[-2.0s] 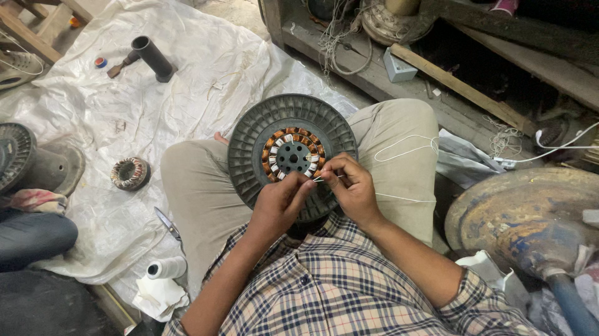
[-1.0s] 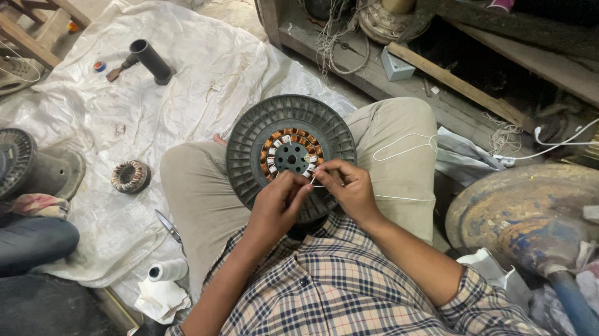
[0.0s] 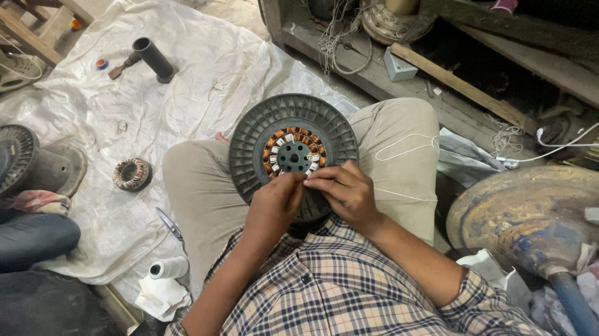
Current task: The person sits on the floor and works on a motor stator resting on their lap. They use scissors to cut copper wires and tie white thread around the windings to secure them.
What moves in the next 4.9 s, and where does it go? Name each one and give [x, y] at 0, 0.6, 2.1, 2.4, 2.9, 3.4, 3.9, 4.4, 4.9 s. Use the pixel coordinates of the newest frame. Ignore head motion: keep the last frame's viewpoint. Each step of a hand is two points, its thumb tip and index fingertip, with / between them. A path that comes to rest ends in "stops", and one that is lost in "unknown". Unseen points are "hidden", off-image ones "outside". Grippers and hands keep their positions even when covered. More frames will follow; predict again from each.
left hand: [303, 185]/[302, 176] [307, 197]/[306, 188] [305, 187]/[301, 181] [309, 189]/[305, 183] [311, 189]/[312, 185] [309, 188]/[309, 181] [293, 176]/[294, 173] [299, 181]/[307, 182] [306, 187]/[315, 183]
right hand: [317, 185]/[310, 181] [316, 181]/[313, 177] [312, 188]/[310, 179] [315, 183]/[318, 174] [319, 183]/[327, 179] [319, 188]/[323, 187] [306, 222]/[308, 215] [316, 194]/[321, 185] [327, 180]/[334, 175]

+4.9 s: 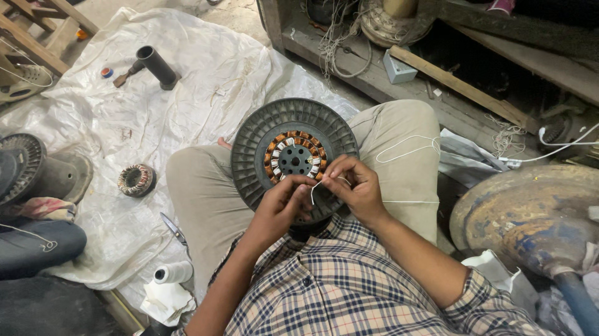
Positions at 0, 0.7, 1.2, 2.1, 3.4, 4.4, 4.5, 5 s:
left hand: [306, 189]/[315, 185] [309, 197]/[309, 186] [303, 190]/[304, 188] [306, 191]/[305, 190] [309, 194]/[305, 186] [310, 197]/[310, 190] [303, 193]/[303, 187] [291, 186]/[292, 186]
right hand: [327, 181]/[334, 177] [325, 178]/[332, 176] [318, 193]/[322, 188] [313, 189]/[310, 184] [319, 192]/[316, 175] [321, 199]/[329, 196] [318, 202]/[324, 197] [318, 198]/[325, 188]

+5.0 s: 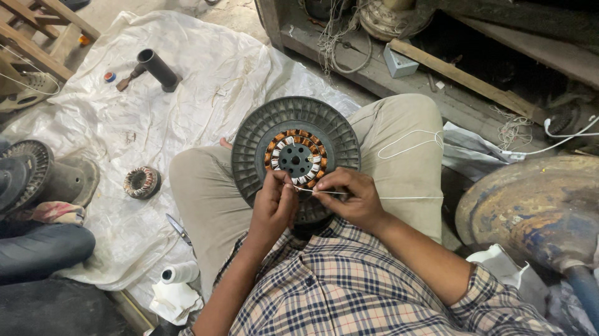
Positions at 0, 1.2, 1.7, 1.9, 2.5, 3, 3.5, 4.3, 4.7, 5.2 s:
large metal scissors: [182, 232] [182, 232] [182, 232] [182, 232] [180, 233] [186, 230] [133, 233] [337, 175] [423, 157] [390, 163]
length of white thread: [388, 198] [390, 203] [390, 195] [388, 195] [388, 194] [359, 171] [366, 168] [376, 177] [366, 169] [369, 168]
left hand: [289, 185]/[291, 185] [282, 187]/[284, 179] [208, 249]/[211, 246] [170, 233]/[171, 229] [194, 226]/[178, 231] [207, 226]/[183, 233] [133, 216]/[125, 218] [345, 185]/[347, 170] [339, 223]/[357, 203] [345, 222]/[345, 217]
right hand: [317, 196]/[324, 186] [331, 174]/[328, 174] [331, 170]/[329, 169] [328, 174]/[327, 173] [332, 169]/[332, 170] [372, 146]/[380, 137] [384, 145]/[411, 131] [385, 235]/[348, 222] [433, 222]/[413, 209] [426, 207]/[396, 205]

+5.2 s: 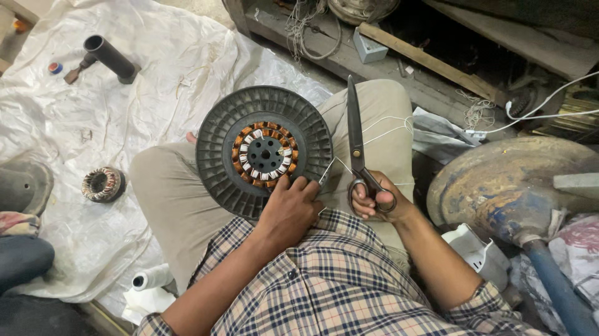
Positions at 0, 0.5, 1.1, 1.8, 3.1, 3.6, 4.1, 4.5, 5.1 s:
large metal scissors: [357, 153] [339, 167] [286, 193] [292, 203] [291, 201] [293, 187] [300, 184] [301, 187] [328, 200]
length of white thread: [336, 159] [315, 169] [332, 186] [348, 193] [344, 192] [290, 199] [291, 203] [294, 201] [304, 202]
left hand: [314, 216]/[314, 211] [278, 170]/[287, 174] [277, 178]/[284, 190] [281, 186]/[274, 199] [269, 180]/[272, 199] [267, 175]/[279, 176] [258, 170]/[278, 171] [266, 175]/[276, 169] [276, 183]/[275, 167]
right hand: [392, 196]/[364, 196] [361, 214]/[331, 186] [332, 244]/[314, 208] [336, 251]/[325, 214] [337, 245]/[326, 215] [339, 231]/[326, 206] [342, 220]/[328, 201] [340, 221]/[328, 200] [329, 225]/[345, 184]

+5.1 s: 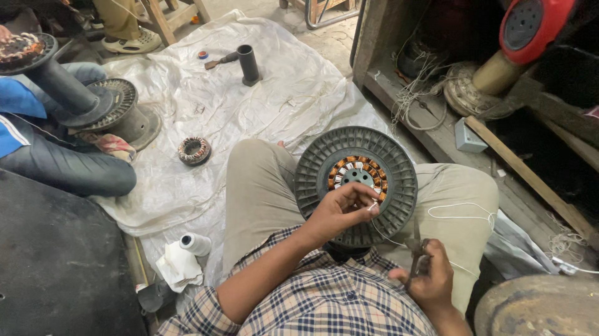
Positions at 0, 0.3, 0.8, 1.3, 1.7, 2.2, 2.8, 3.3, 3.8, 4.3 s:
large metal scissors: [416, 250] [420, 244] [399, 230] [398, 229] [396, 230] stops
right hand: [389, 276]/[418, 247] [386, 264]/[429, 237] [374, 262]/[418, 239] [375, 260]/[419, 238] [375, 262]/[415, 242] [376, 262]/[414, 244] [376, 261]/[414, 244] [376, 262]/[412, 246] stops

